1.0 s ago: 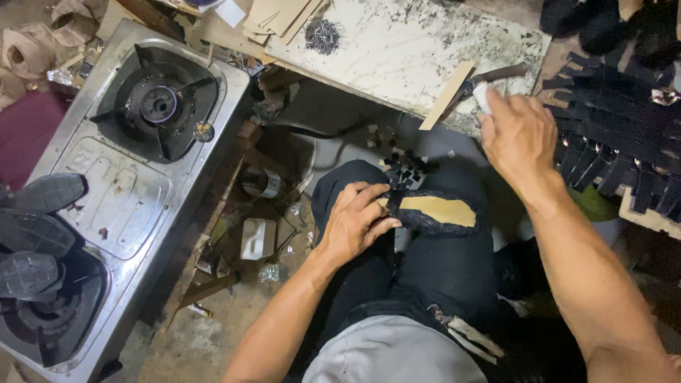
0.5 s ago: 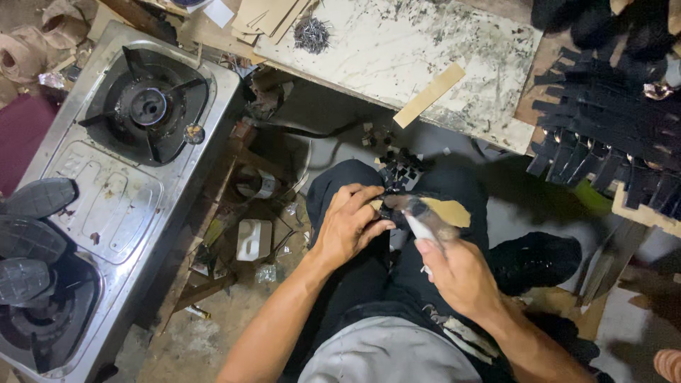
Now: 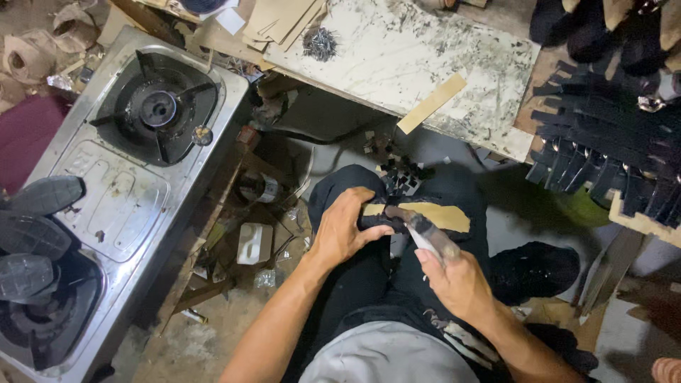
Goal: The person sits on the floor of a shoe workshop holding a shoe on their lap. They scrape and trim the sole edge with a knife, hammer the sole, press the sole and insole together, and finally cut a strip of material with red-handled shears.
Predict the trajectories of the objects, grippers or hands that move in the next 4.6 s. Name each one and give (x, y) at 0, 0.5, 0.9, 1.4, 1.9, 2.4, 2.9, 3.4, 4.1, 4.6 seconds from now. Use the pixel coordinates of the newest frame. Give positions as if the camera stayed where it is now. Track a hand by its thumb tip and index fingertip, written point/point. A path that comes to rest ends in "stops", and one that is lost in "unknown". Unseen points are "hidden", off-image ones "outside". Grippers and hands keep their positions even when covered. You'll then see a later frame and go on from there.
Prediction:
hammer with white-wrapped handle: (424, 240) (425, 249) (468, 180) (493, 90) (501, 113) stops
black shoe with tan insole: (415, 217) (417, 217) (419, 219) (418, 225) (413, 230) (392, 233) (382, 233) (389, 231) (433, 250) (437, 286)
red-handled shears: hidden hidden hidden hidden outside outside outside outside (516, 280) (486, 282)
left hand: (389, 232)/(372, 194) (391, 233)/(370, 196) (383, 241)/(381, 203) (376, 245)/(381, 209) (372, 248)/(374, 212) (356, 253)/(341, 205) (350, 249)/(338, 206) (358, 247)/(346, 207) (395, 261)/(390, 212) (399, 287)/(400, 236)
right hand: (427, 259)/(427, 240) (420, 264)/(416, 244) (459, 197)/(477, 182) (490, 118)/(499, 85) (610, 225)/(622, 215) (557, 237)/(564, 222) outside outside (538, 308)/(545, 272) (509, 307)/(504, 269)

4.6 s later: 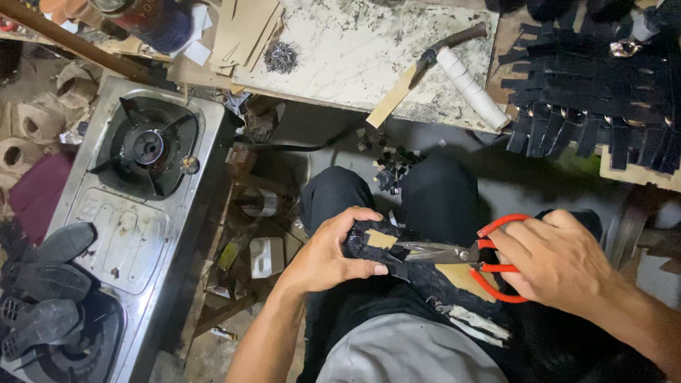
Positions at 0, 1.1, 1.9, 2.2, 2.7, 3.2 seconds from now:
black shoe with tan insole: (419, 266) (421, 276) (422, 285) (414, 265) (390, 246) (387, 247)
red-handled shears: (475, 254) (471, 265) (462, 275) (462, 254) (419, 259) (413, 256)
left hand: (382, 272)/(377, 222) (384, 282)/(385, 230) (385, 288)/(387, 233) (379, 272)/(375, 223) (354, 235)/(364, 230) (364, 241)/(368, 241)
right hand: (503, 276)/(489, 238) (497, 274)/(481, 246) (488, 285)/(474, 259) (482, 270)/(474, 235) (434, 294)/(436, 233) (431, 287)/(426, 231)

